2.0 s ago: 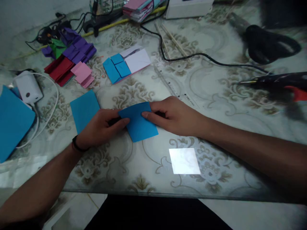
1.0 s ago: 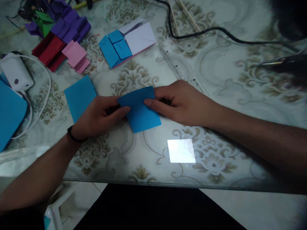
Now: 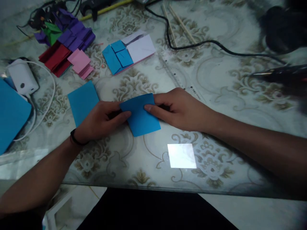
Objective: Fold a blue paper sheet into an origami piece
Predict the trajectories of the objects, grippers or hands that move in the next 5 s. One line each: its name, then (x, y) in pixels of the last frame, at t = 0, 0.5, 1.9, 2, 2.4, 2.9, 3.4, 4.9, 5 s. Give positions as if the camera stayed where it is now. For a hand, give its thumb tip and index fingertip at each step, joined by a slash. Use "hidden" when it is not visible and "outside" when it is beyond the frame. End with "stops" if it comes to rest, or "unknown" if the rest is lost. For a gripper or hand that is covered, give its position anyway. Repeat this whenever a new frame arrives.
right hand: (143, 110)/(154, 117) (144, 109)/(154, 117) (144, 109)/(157, 117) (144, 108)/(158, 117) (144, 109)/(154, 117) (144, 108)/(152, 117) (143, 109)/(153, 117) (144, 109)/(161, 116) (144, 109)/(162, 116)

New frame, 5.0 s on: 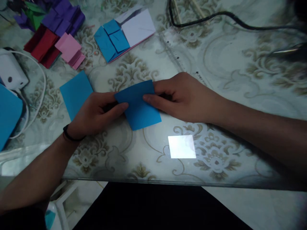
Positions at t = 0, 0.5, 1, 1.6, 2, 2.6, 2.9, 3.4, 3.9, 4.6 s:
right hand: (141, 99)/(162, 106) (143, 99)/(162, 107) (143, 99)/(163, 106) (144, 98)/(167, 105) (146, 98)/(168, 107) (144, 98)/(156, 108) (145, 98)/(157, 107) stops

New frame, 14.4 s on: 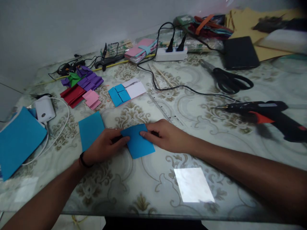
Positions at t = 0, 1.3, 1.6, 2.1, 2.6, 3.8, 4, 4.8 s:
small blue paper sheet: (138, 141) (138, 141) (137, 141) (138, 140) (140, 144) (139, 144) (139, 145) (134, 134)
left hand: (130, 138)/(123, 146) (130, 138)/(123, 147) (130, 137)/(124, 147) (130, 137)/(126, 146) (129, 136)/(130, 137) (129, 136)/(134, 123) (129, 136)/(133, 124) (123, 127)/(122, 132)
right hand: (139, 135)/(152, 140) (139, 134)/(151, 140) (139, 133)/(148, 141) (137, 131)/(151, 139) (137, 131)/(150, 139) (138, 128)/(142, 137) (138, 127)/(147, 138) (138, 129)/(149, 139)

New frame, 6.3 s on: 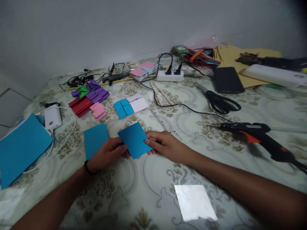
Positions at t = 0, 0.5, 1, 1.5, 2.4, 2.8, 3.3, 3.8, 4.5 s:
small blue paper sheet: (135, 141) (134, 140) (132, 137) (129, 136) (130, 137) stops
left hand: (131, 146)/(128, 155) (132, 146)/(129, 155) (131, 142)/(127, 152) (131, 141)/(124, 150) stops
right hand: (143, 141)/(147, 148) (143, 141)/(142, 142) (143, 142)/(140, 137) (141, 148)/(136, 134) (140, 154)/(137, 134) (141, 154)/(137, 133) (142, 150)/(138, 134) stops

